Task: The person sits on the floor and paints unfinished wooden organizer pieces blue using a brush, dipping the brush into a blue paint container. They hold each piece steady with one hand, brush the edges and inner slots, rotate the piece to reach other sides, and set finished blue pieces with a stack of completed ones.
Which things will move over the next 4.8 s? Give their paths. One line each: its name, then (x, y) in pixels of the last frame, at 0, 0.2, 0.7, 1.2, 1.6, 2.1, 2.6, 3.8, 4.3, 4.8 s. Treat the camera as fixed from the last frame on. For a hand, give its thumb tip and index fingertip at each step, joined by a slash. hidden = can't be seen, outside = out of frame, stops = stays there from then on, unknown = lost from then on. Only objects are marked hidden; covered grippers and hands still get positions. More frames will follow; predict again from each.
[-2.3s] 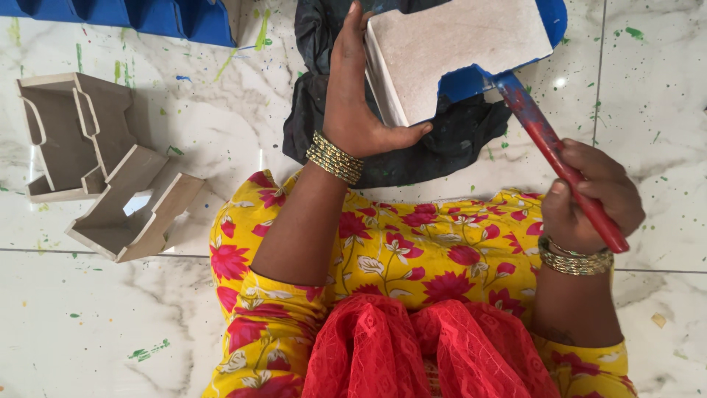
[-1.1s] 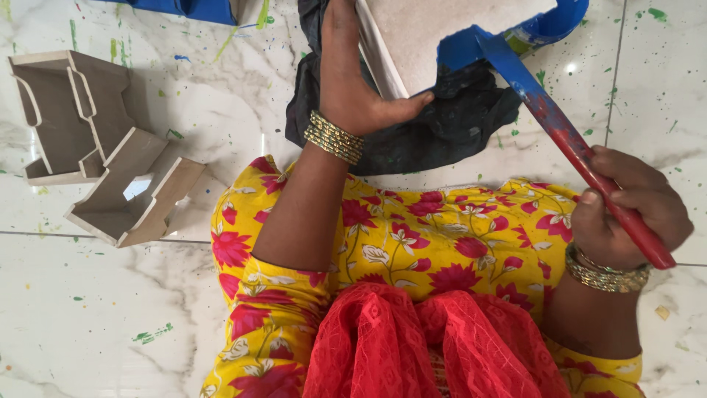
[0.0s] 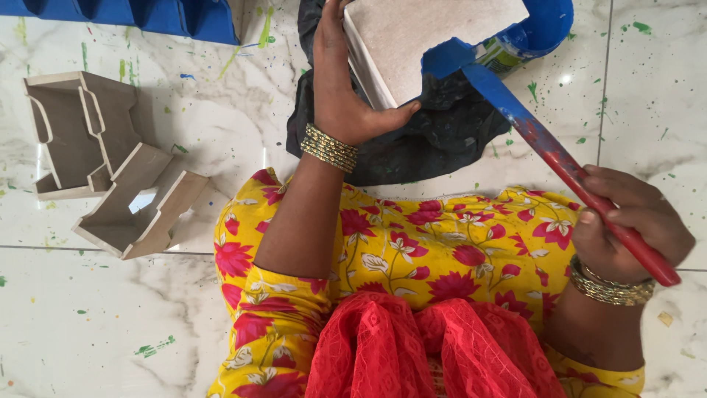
partly blue wooden organizer piece: (426, 36) (427, 36) (429, 39) (453, 53) (454, 55) (430, 48) (426, 44) (429, 52) (421, 51) (422, 47)
red-handled paintbrush: (558, 158) (562, 161) (550, 160) (560, 140) (560, 132) (573, 149) (589, 128) (584, 117) (585, 125) (587, 130)
left hand: (412, 104)/outside (412, 105)/outside (412, 107)/(332, 3) (425, 120)/(359, 9) (428, 122)/(360, 14) (418, 105)/(346, 10) (416, 105)/(341, 7) (421, 107)/(355, 13) (414, 104)/(350, 14) (416, 103)/(347, 15)
right hand: (579, 204)/(613, 204) (585, 206)/(624, 208) (574, 204)/(609, 204) (567, 172)/(595, 175) (566, 162)/(594, 166) (602, 196)/(641, 196) (629, 171)/(659, 163) (632, 142)/(636, 142) (659, 173)/(640, 171) (642, 170)/(652, 170)

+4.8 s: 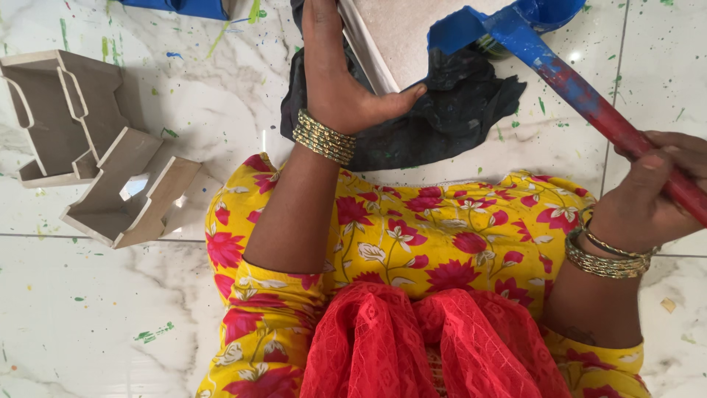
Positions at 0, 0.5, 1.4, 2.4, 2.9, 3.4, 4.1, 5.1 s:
partly blue wooden organizer piece: (422, 22) (419, 20) (416, 21) (409, 17) (405, 19) (402, 20) (447, 42) (439, 38)
red-handled paintbrush: (599, 113) (605, 115) (592, 115) (598, 119) (596, 111) (598, 108) (607, 101) (587, 108)
left hand: (416, 84)/outside (412, 84)/outside (411, 81)/outside (408, 78)/outside (404, 77)/outside (401, 81)/outside (407, 112)/outside (397, 112)/outside
right hand: (656, 156)/(666, 155) (649, 167)/(673, 166) (612, 169)/(647, 170) (627, 172)/(657, 174) (638, 176)/(663, 174) (646, 163)/(667, 164) (663, 141)/(667, 139) (610, 138)/(634, 137)

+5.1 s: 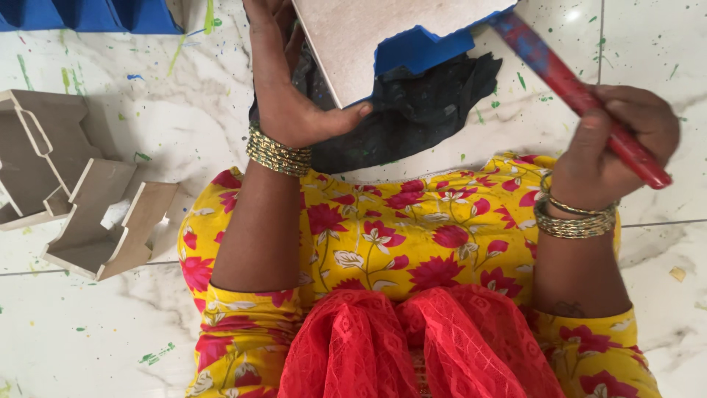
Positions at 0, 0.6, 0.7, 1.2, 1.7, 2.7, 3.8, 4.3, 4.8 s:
partly blue wooden organizer piece: (395, 29) (395, 28) (395, 28) (392, 32) (391, 31) (366, 17) (345, 5) outside outside
red-handled paintbrush: (563, 83) (575, 76) (574, 74) (570, 78) (575, 77) (577, 104) (571, 107) (609, 92) (635, 61)
left hand: (365, 110)/outside (366, 110)/outside (365, 111)/outside (365, 114)/outside (363, 113)/(253, 2) (360, 98)/outside (332, 81)/outside (262, 72)/outside (223, 61)/outside
right hand: (590, 113)/(616, 108) (603, 102)/(632, 97) (606, 105)/(633, 97) (606, 103)/(632, 95) (623, 105)/(640, 103) (692, 136)/(663, 138) (705, 171)/(685, 167) outside outside

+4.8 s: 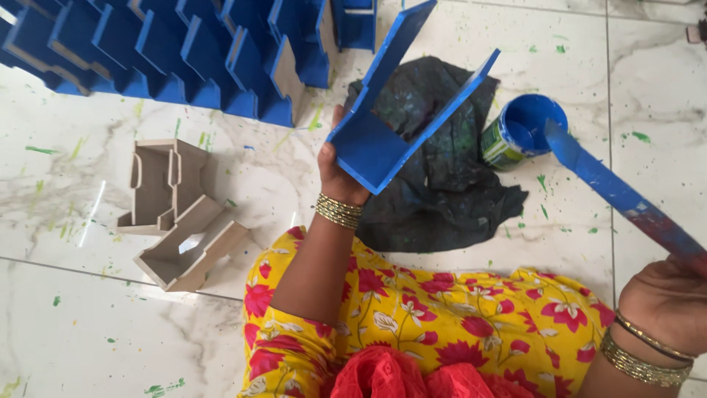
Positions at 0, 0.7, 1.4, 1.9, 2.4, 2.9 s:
partly blue wooden organizer piece: (403, 111) (410, 115) (451, 131) (445, 129) stops
red-handled paintbrush: (641, 210) (597, 209) (502, 248) (501, 248) (508, 248) (520, 254)
left hand: (325, 146)/(345, 103) (338, 143)/(340, 104) (395, 168)/(358, 119) (393, 165)/(356, 116) stops
right hand: outside (694, 277)/(671, 271) (524, 304)/(546, 304) (522, 301)/(542, 302) (529, 300)/(548, 299) (544, 301)/(565, 300)

